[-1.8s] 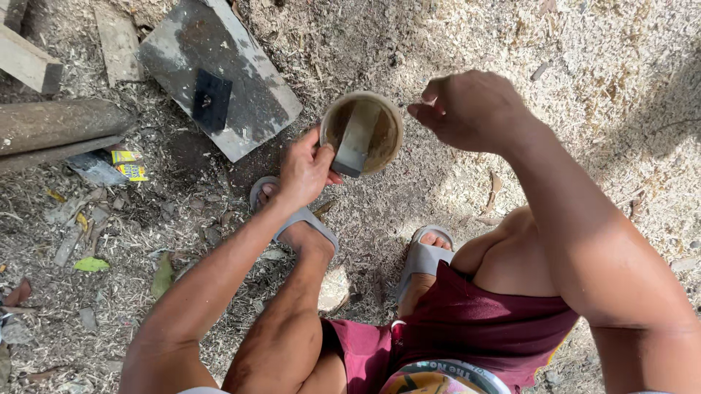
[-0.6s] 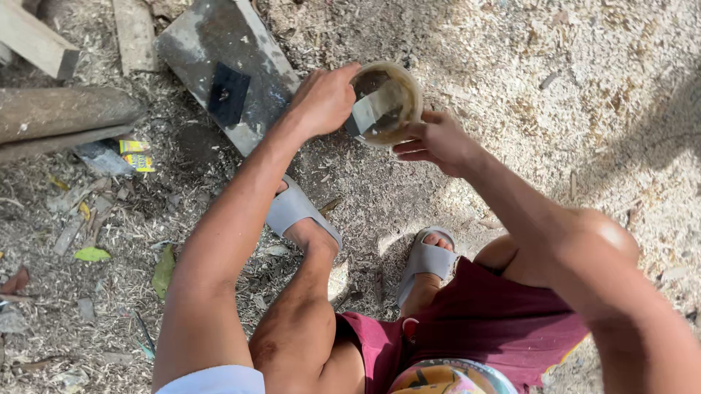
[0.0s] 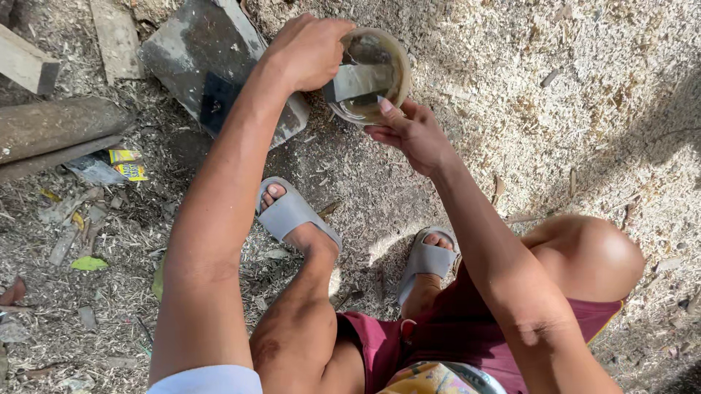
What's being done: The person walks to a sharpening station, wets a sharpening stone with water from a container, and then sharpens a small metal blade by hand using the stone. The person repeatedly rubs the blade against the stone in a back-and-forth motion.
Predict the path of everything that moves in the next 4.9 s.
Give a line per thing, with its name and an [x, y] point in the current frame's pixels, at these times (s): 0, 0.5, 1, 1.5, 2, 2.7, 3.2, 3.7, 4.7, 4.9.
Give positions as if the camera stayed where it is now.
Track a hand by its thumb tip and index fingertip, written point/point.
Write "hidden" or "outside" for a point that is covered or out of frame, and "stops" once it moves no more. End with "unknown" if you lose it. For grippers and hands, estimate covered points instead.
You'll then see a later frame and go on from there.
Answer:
round plastic water container: [369, 77] [357, 55] [354, 44] [355, 44] [361, 50] stops
gray rectangular sharpening stone: [358, 82] [343, 57] [347, 43] [352, 49] [334, 52] [388, 31] [390, 34] [383, 29] [371, 34] [345, 53]
left hand: [333, 47]/[350, 30] [312, 27]/[322, 15] [317, 28]/[320, 7] [361, 76]/[328, 36] [344, 65]/[313, 13] [391, 63]/[378, 13] [384, 61]/[393, 14] [356, 65]/[337, 22] [363, 30]/[351, 11] [339, 81]/[312, 26]
right hand: [386, 101]/[376, 103] [379, 73]/[372, 72] [388, 31]/[378, 13] [367, 48]/[367, 29] outside/[333, 15] [437, 81]/[425, 61] [468, 121]/[459, 95] [489, 105]/[485, 77] [466, 89]/[471, 70] [423, 51]/[414, 44]

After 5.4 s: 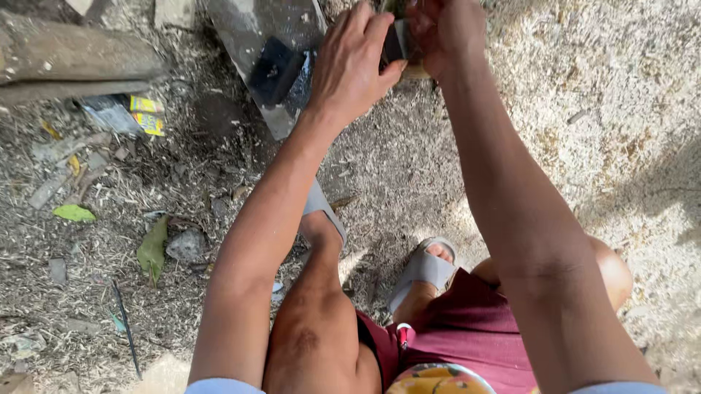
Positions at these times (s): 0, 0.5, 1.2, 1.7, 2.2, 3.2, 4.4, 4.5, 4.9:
round plastic water container: [407, 49] [426, 28] [420, 38] stops
gray rectangular sharpening stone: [399, 41] [449, 15] [451, 44] [314, 45] [270, 69] [274, 84] stops
small dark metal blade: [274, 72] [274, 72] [275, 74] [253, 78] [204, 133] [303, 115] [267, 54] [293, 109] [292, 93]
left hand: [400, 62]/[386, 13] [444, 45]/[448, 11] [290, 97]/[248, 62] [256, 98]/[233, 87] [208, 158]/[199, 143] [297, 139]/[280, 109] [263, 91]/[248, 56] [282, 141]/[277, 110] [279, 122]/[274, 90]
right hand: outside/[439, 2] [442, 20]/outside [460, 38]/[471, 37] [357, 77]/[361, 54] [296, 149]/[287, 126] [309, 127]/[305, 98] [289, 74]/[284, 47] [304, 125]/[307, 111] [308, 111]/[301, 86]

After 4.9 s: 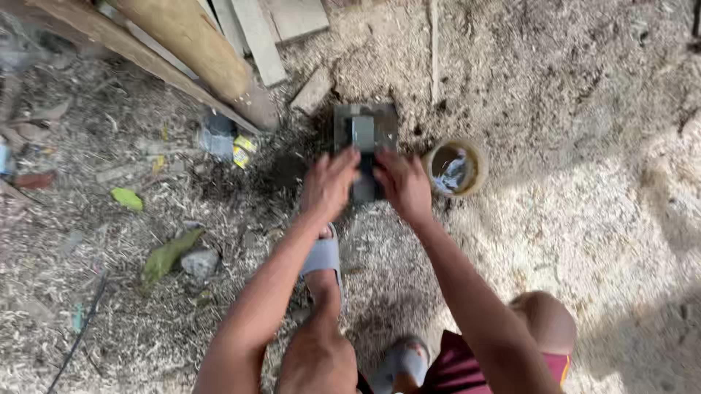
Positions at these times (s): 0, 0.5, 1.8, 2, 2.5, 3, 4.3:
small dark metal blade: [367, 163] [368, 189] [362, 185] [360, 153] [356, 132] [356, 132] [354, 187]
left hand: [351, 178]/[357, 158] [358, 193]/[359, 169] [344, 187]/[353, 165] [347, 170]/[349, 147] [345, 155]/[344, 135] [344, 152]/[340, 134] [362, 176]/[346, 156]
right hand: [379, 175]/[381, 160] [376, 188]/[376, 170] [376, 186]/[377, 166] [367, 163]/[371, 144] [370, 154]/[371, 138] [370, 149]/[372, 133] [364, 184]/[361, 169]

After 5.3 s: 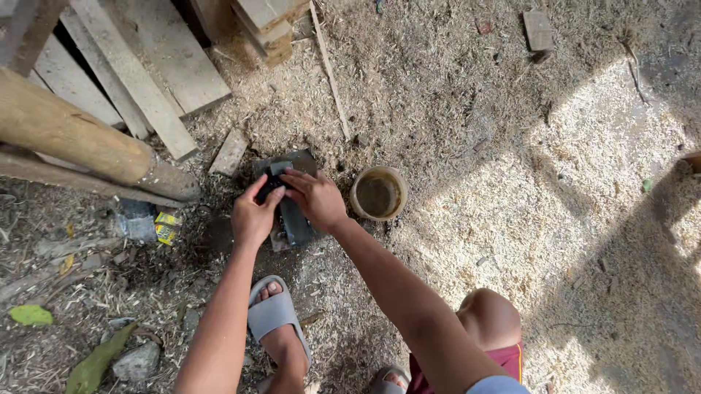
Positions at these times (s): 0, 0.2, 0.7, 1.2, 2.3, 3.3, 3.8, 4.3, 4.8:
small dark metal blade: [273, 184] [288, 227] [286, 206] [279, 183] [291, 228] [276, 182] [287, 195] [281, 182] [289, 206]
left hand: [286, 205]/[270, 193] [293, 210]/[276, 196] [291, 209]/[274, 194] [290, 203]/[272, 189] [297, 221]/[280, 203] [290, 200]/[271, 187] [297, 199]/[277, 182] [276, 198]/[267, 174] [286, 221]/[283, 203]
right hand: [297, 208]/[293, 192] [297, 213]/[295, 197] [300, 209]/[296, 194] [300, 203]/[293, 187] [301, 221]/[297, 204] [296, 201]/[290, 184] [299, 210]/[295, 187] [299, 188]/[296, 170] [294, 213]/[289, 193]

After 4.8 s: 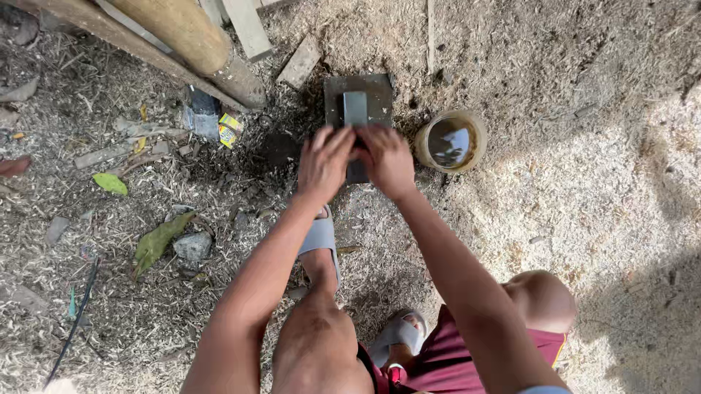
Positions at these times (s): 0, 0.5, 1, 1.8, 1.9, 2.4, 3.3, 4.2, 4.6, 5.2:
small dark metal blade: [357, 142] [358, 119] [361, 122] [354, 128] [356, 180] [355, 155] [356, 126] [359, 129] [356, 134] [359, 194]
left hand: [349, 158]/[351, 138] [354, 146]/[351, 127] [356, 146]/[352, 126] [349, 158]/[347, 141] [341, 170]/[347, 150] [348, 161]/[350, 143] [353, 143]/[349, 124] [353, 154]/[350, 133] [350, 156]/[349, 135] [346, 176]/[353, 156]
right hand: [361, 151]/[361, 128] [362, 143]/[364, 120] [361, 143]/[361, 119] [358, 153]/[359, 132] [355, 166]/[353, 143] [355, 161]/[353, 137] [355, 139]/[356, 117] [357, 150]/[360, 128] [355, 153]/[359, 130] [359, 170]/[356, 145]

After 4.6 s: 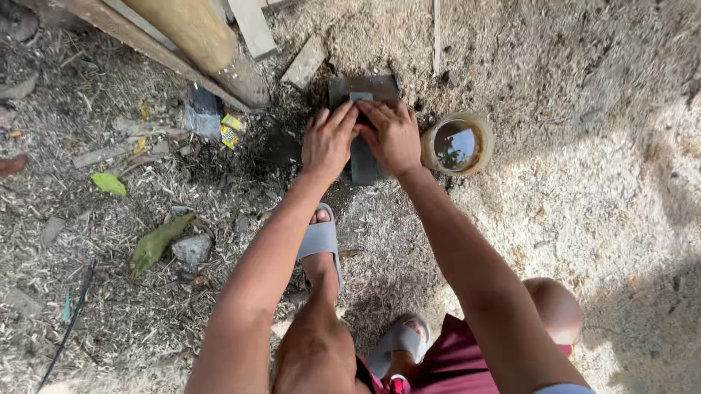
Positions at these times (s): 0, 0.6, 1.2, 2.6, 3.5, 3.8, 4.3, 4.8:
small dark metal blade: [360, 116] [363, 179] [362, 98] [374, 144] [372, 147] [370, 104] [365, 145] [361, 122]
left hand: [354, 139]/[353, 116] [350, 160]/[357, 139] [355, 129]/[354, 108] [369, 163]/[362, 125] [360, 151]/[363, 127] [356, 120]/[363, 96] [351, 125]/[357, 102] [345, 132]/[350, 106]
right hand: [360, 136]/[363, 111] [363, 154]/[361, 127] [363, 123]/[367, 98] [470, 107]/[455, 104] [372, 144]/[376, 124] [375, 122]/[384, 100] [373, 143]/[373, 121] [369, 130]/[360, 117]

